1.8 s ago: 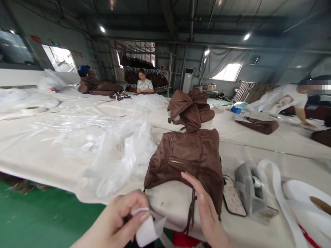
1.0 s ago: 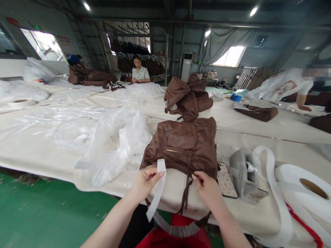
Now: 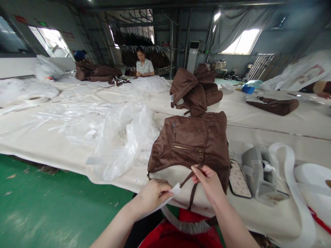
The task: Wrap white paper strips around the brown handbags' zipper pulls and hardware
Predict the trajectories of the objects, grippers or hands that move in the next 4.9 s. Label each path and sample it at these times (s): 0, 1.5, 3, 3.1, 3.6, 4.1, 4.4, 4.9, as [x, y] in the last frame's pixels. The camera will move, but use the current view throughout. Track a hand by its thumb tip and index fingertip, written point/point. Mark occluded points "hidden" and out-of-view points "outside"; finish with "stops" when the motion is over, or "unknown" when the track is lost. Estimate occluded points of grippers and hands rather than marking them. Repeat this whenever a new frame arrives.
white paper strip: [163, 202] [176, 193] [187, 174] [187, 174] [186, 174] [185, 176] [185, 174] [193, 182]
left hand: [174, 194]/[172, 199] [189, 168]/[185, 179] [200, 153]/[196, 162] [199, 152]/[197, 160] [196, 151]/[197, 155] [194, 151]/[195, 155] [194, 152]/[195, 155] [195, 160]/[197, 160]
right hand: [193, 168]/[192, 168] [199, 164]/[198, 170] [204, 158]/[197, 155] [203, 158]/[197, 154] [200, 153]/[196, 157] [197, 151]/[196, 158] [197, 152]/[196, 159] [197, 154]/[197, 159]

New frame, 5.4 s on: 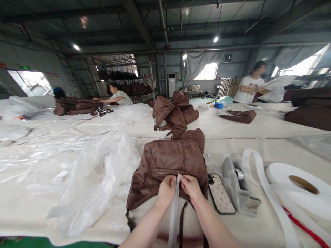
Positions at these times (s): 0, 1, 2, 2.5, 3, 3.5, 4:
white paper strip: [174, 210] [168, 198] [164, 212] [164, 215] [164, 218] [166, 221] [163, 223]
piece of clear tape: hidden [247, 191] [215, 200] [178, 182] [178, 184] [178, 184] hidden
left hand: [174, 178]/[177, 180] [176, 181]/[176, 187] [176, 182]/[177, 188] [176, 186]/[178, 191] [179, 179]/[178, 190] [177, 183]/[179, 192] [172, 193]/[176, 184]
right hand: [179, 173]/[182, 184] [251, 190]/[249, 196] [220, 202]/[217, 205] [177, 183]/[179, 190] [180, 186]/[178, 192] [179, 184]/[180, 192] [175, 181]/[182, 192]

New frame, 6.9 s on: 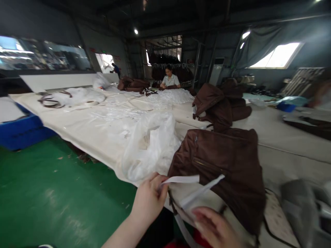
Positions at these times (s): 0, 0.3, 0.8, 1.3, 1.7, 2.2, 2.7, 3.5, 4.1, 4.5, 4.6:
brown handbag: [221, 164] [221, 164] [219, 163] [216, 162] stops
white paper strip: [178, 180] [215, 204] [197, 224] [211, 201] [228, 182] [230, 183] [228, 184] [228, 186] [227, 188] [225, 186] [226, 186]
left hand: [162, 182]/[166, 181] [196, 218]/[203, 211] [217, 211]/[208, 216] [215, 201]/[214, 206] [229, 184]/[224, 183] [233, 187]/[224, 183] [238, 209]/[224, 184] [231, 208]/[225, 189] [229, 204]/[226, 190] [228, 203]/[224, 187] [229, 203]/[224, 188]
right hand: [196, 231]/[189, 212] [213, 209]/[201, 197] [220, 214]/[224, 224] [228, 222]/[225, 224] [235, 224]/[235, 231] [245, 238]/outside [238, 242]/outside outside [236, 230]/[235, 213] outside/[247, 234] outside/[253, 247]

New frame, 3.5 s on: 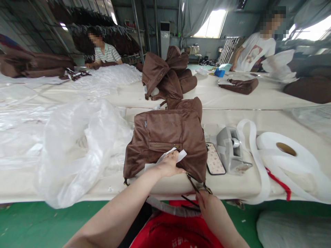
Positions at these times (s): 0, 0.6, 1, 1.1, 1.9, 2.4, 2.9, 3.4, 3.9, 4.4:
white paper strip: [180, 156] [180, 158] [179, 156] [179, 156] [154, 207] [163, 205] [154, 216] [150, 212] [151, 209] [154, 194]
left hand: [184, 173]/[179, 159] [182, 170]/[180, 159] [182, 169]/[178, 158] [182, 169]/[178, 158] [155, 209]/[151, 215] [165, 208]/[161, 214] [167, 198]/[154, 212] [170, 183]/[162, 193] [172, 182]/[162, 191] [165, 181]/[157, 189]
right hand: [200, 195]/[198, 202] [188, 187]/[188, 174] [206, 192]/[197, 184] [204, 190]/[200, 191] [186, 187]/[185, 184] [169, 193]/[169, 192] [172, 183]/[177, 194] [185, 186]/[182, 186] [186, 182]/[179, 171] [185, 175]/[177, 176]

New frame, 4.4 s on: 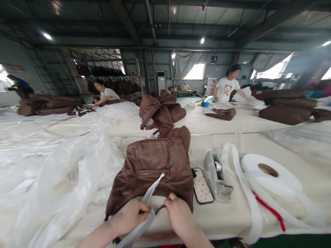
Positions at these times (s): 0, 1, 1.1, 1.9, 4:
white paper strip: [139, 230] [165, 218] [166, 218] [171, 206] outside
left hand: [152, 212]/[142, 223] [175, 201]/[173, 207] [175, 201]/[174, 207] [170, 205]/[169, 208] [170, 212]/[172, 224]
right hand: [173, 205]/[166, 207] [184, 219]/[179, 214] [184, 219]/[179, 217] unknown

